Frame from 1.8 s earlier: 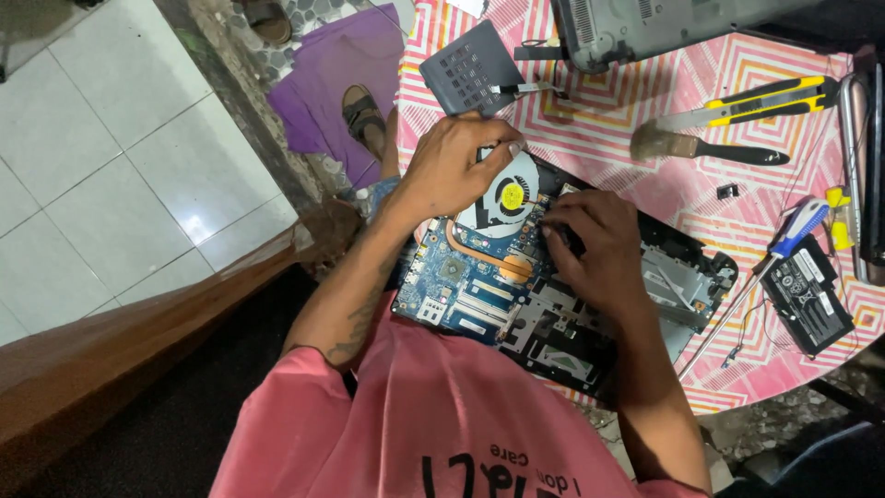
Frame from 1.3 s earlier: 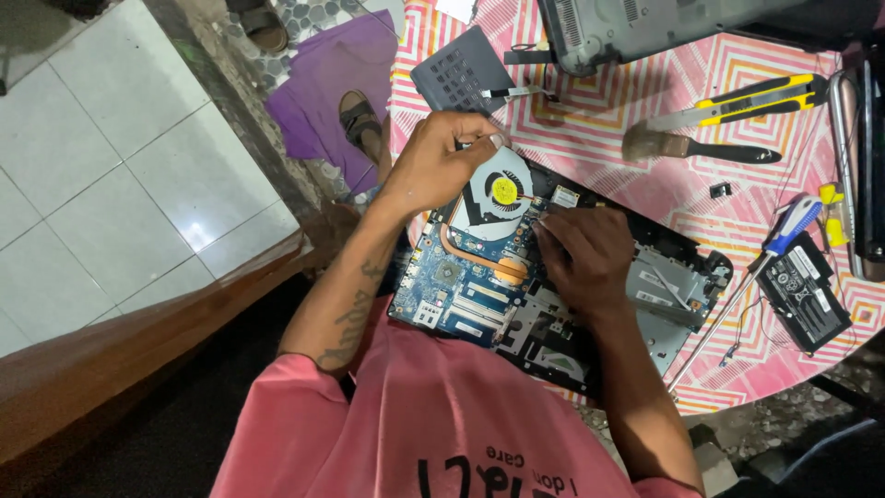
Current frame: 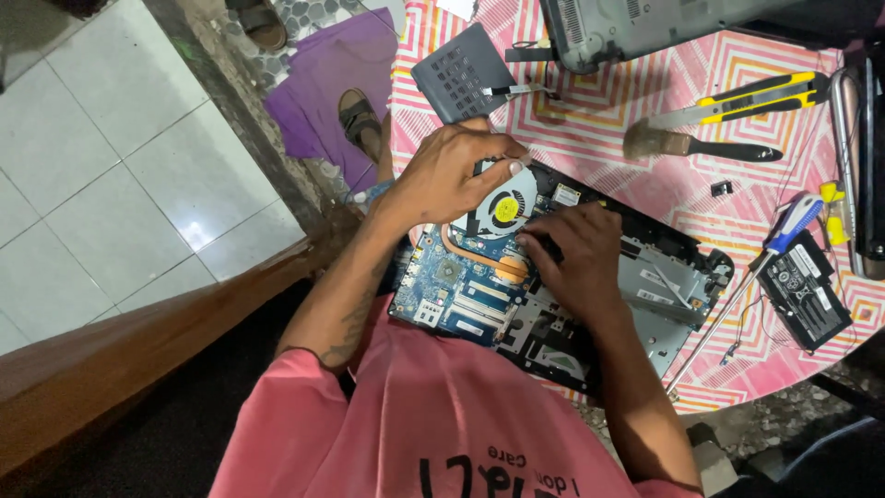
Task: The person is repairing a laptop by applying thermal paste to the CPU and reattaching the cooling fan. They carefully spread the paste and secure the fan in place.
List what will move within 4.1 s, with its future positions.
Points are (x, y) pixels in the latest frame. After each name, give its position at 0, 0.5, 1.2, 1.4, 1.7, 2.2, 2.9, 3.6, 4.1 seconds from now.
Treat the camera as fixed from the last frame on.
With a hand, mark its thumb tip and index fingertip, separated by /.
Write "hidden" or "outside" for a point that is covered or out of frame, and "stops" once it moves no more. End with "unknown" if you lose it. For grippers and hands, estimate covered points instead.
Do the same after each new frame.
left hand: (519, 164)/(525, 163) (519, 140)/(528, 141) (518, 149)/(524, 155) (520, 149)/(522, 156) (519, 149)/(524, 155) stops
right hand: (519, 233)/(525, 226) (542, 227)/(545, 222) (530, 224)/(535, 219) (531, 225)/(532, 223) (528, 224)/(530, 225) (528, 223)/(531, 222) (527, 223)/(533, 221) (527, 227)/(528, 227) (526, 226)/(532, 219)

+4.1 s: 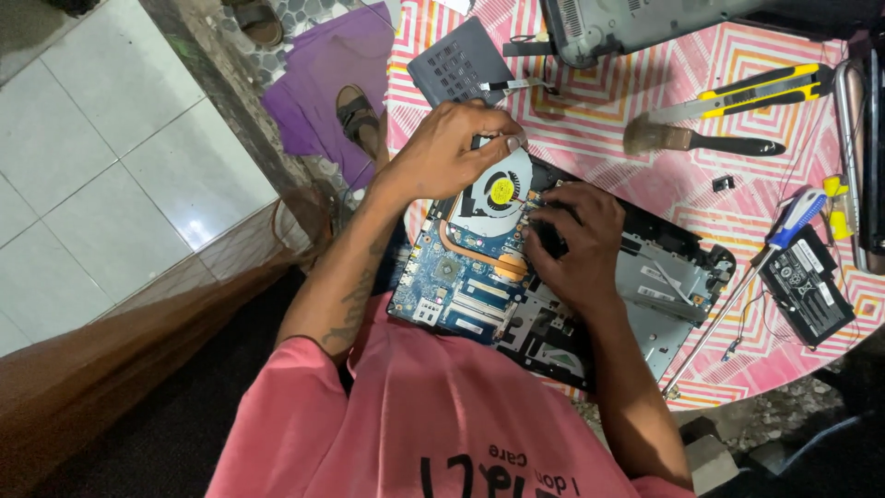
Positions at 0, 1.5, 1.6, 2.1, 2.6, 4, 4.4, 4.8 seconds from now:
left hand: (516, 141)/(523, 145) (521, 144)/(519, 159) stops

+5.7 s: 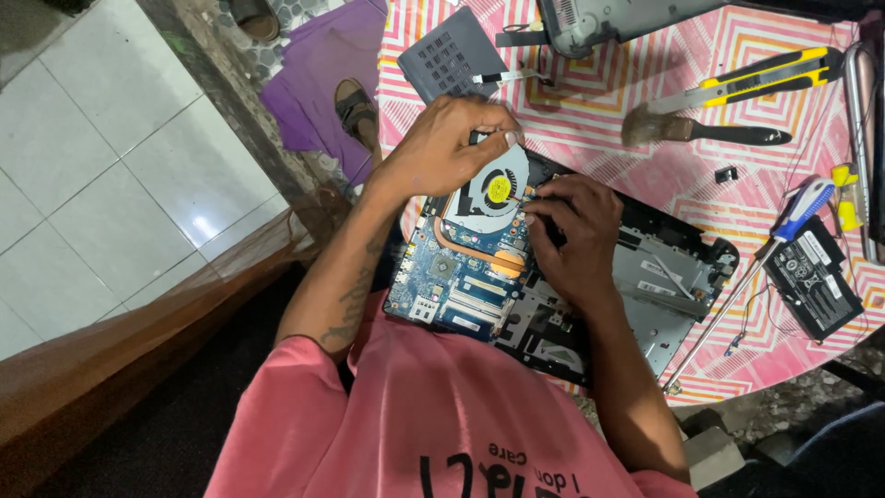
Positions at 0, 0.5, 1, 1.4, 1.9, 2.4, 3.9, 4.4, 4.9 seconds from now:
silver cooling fan with yellow label: (494, 187) (497, 189) (496, 188) (496, 188) (490, 199) (491, 193) (477, 212) (487, 200) (491, 199)
left hand: (510, 134)/(513, 150) (514, 135)/(515, 150) (512, 136)/(513, 151) (514, 136)/(513, 150) (490, 166)/(505, 157) (477, 214)/(487, 199) (438, 203)/(457, 206) (455, 193)/(470, 193) (467, 198)/(475, 195)

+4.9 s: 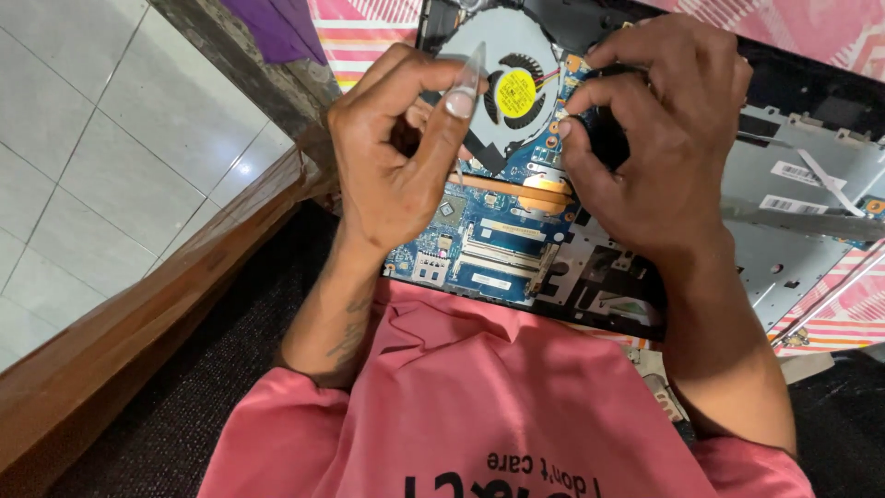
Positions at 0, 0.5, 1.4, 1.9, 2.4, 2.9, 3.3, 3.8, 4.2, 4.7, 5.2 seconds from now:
silver cooling fan with yellow label: (507, 89) (505, 91) (500, 104) (517, 83) (494, 100) (498, 124) (509, 93) stops
left hand: (461, 93)/(478, 85) (461, 92)/(474, 86) (475, 108)/(458, 115) (451, 106)/(490, 81) (404, 54)/(482, 47) (411, 81)/(515, 111) (336, 128)/(437, 78) (389, 172)/(445, 82) (419, 149)/(442, 72) (418, 155)/(459, 74) (421, 186)/(453, 100)
right hand: (570, 111)/(580, 110) (573, 107)/(575, 116) (579, 110)/(583, 115) (563, 124)/(582, 64) (552, 136)/(564, 83) (547, 137)/(573, 70) (559, 119)/(587, 110) (560, 122)/(560, 40) (568, 133)/(570, 48) (515, 159)/(552, 92) (520, 149)/(545, 93)

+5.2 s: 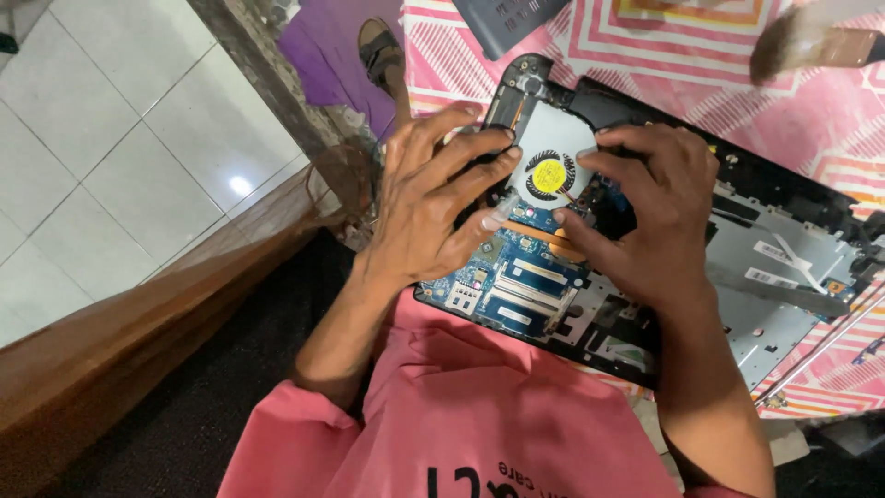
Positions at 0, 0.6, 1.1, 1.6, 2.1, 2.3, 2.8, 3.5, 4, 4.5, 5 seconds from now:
left hand: (497, 216)/(516, 158) (469, 215)/(506, 160) (542, 243)/(557, 165) (559, 215)/(564, 157) (568, 205)/(566, 152) (547, 219)/(552, 158) (519, 206)/(499, 146) (521, 227)/(499, 146) (522, 233)/(513, 148) (456, 190)/(456, 135) (459, 129)/(463, 113)
right hand: (559, 202)/(584, 163) (559, 202)/(577, 169) (565, 198)/(583, 161) (648, 166)/(636, 141) (612, 171)/(619, 140) (594, 176)/(612, 128) (554, 208)/(601, 130) (561, 198)/(600, 131) (557, 214)/(593, 149) (598, 181)/(602, 163) (587, 195)/(609, 152)

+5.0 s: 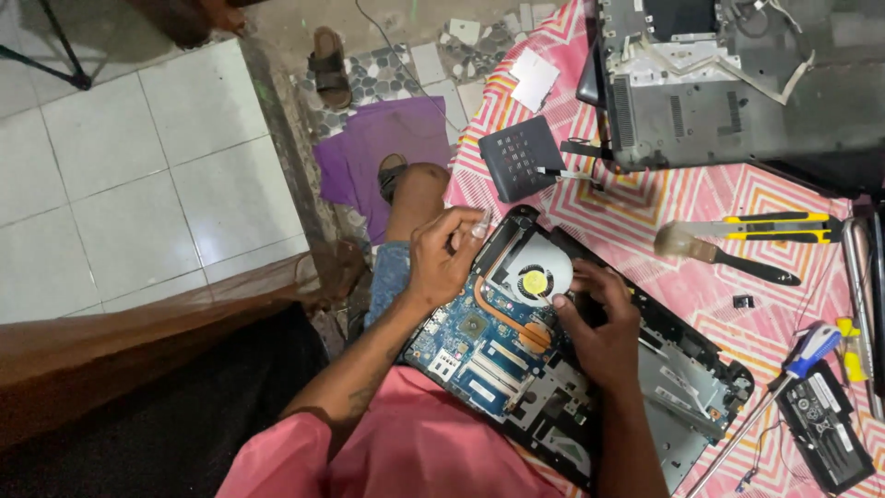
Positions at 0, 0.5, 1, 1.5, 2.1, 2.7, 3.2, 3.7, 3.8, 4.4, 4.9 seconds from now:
left hand: (481, 231)/(485, 223) (485, 223)/(499, 197) (497, 224)/(504, 205) (496, 210)/(497, 207) (493, 210)/(496, 210) (499, 206)/(499, 210) (506, 200)/(503, 208) (524, 238)/(519, 221) (535, 271)/(535, 239) (548, 282)/(536, 250) (554, 291)/(541, 251)
right hand: (557, 297)/(574, 272) (535, 303)/(553, 273) (538, 298)/(559, 273) (530, 299)/(555, 274) (529, 300)/(540, 273) (533, 302)/(543, 277) (535, 303)/(562, 291) (548, 298)/(563, 285) (551, 294)/(563, 286) (553, 295)/(572, 291) (553, 296)/(573, 289)

